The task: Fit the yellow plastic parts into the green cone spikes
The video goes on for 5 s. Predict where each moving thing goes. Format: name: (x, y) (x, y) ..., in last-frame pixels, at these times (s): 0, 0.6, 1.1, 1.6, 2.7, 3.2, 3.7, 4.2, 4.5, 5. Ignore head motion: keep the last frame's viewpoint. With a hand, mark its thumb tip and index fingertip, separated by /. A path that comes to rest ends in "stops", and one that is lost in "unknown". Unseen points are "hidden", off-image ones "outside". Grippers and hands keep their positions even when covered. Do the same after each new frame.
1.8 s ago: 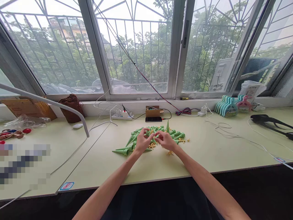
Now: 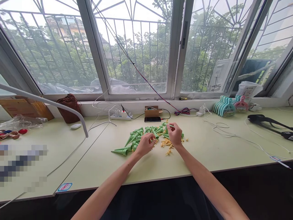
green cone spike: hidden (169, 139) (169, 139) (169, 139) (169, 139) (169, 139) (164, 136) (163, 136) (161, 137) (156, 137)
right hand: (168, 124)/(168, 126) (174, 122)/(173, 123) (175, 123)/(175, 124) (173, 124)/(174, 128) (167, 131)/(168, 134) (165, 134)/(167, 136) (165, 138)/(167, 137) (165, 137)/(165, 136) (163, 135)/(164, 135) (157, 135)/(159, 137)

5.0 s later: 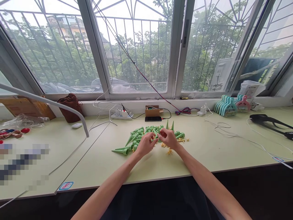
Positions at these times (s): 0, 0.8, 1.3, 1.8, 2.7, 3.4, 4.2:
green cone spike: (157, 137) (155, 139) (154, 140) (154, 134) (152, 133) stops
right hand: (158, 134)/(160, 136) (155, 136)/(157, 140) (155, 136)/(158, 140) (158, 131)/(159, 136) (156, 144)/(156, 142) (157, 142)/(157, 139) (157, 143)/(156, 142)

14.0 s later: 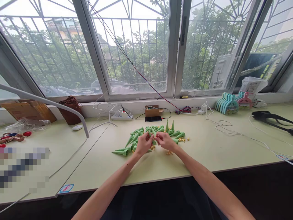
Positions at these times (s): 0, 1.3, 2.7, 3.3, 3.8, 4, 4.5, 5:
left hand: (154, 136)/(153, 139) (155, 136)/(152, 141) (156, 138)/(150, 143) (155, 138)/(151, 142) (155, 137)/(152, 141) (156, 138)/(152, 142) (157, 137)/(155, 137) (150, 130)/(152, 132)

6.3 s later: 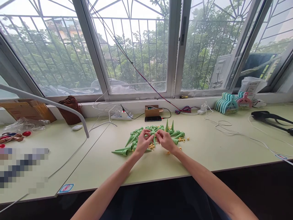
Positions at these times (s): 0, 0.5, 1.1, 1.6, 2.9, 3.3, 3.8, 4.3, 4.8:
left hand: (155, 135)/(151, 132) (155, 135)/(153, 131) (155, 136)/(152, 132) (155, 135)/(152, 134) (155, 136)/(154, 134) (155, 136)/(152, 129) (149, 129)/(152, 132) (152, 131)/(154, 134) (154, 132)/(154, 135)

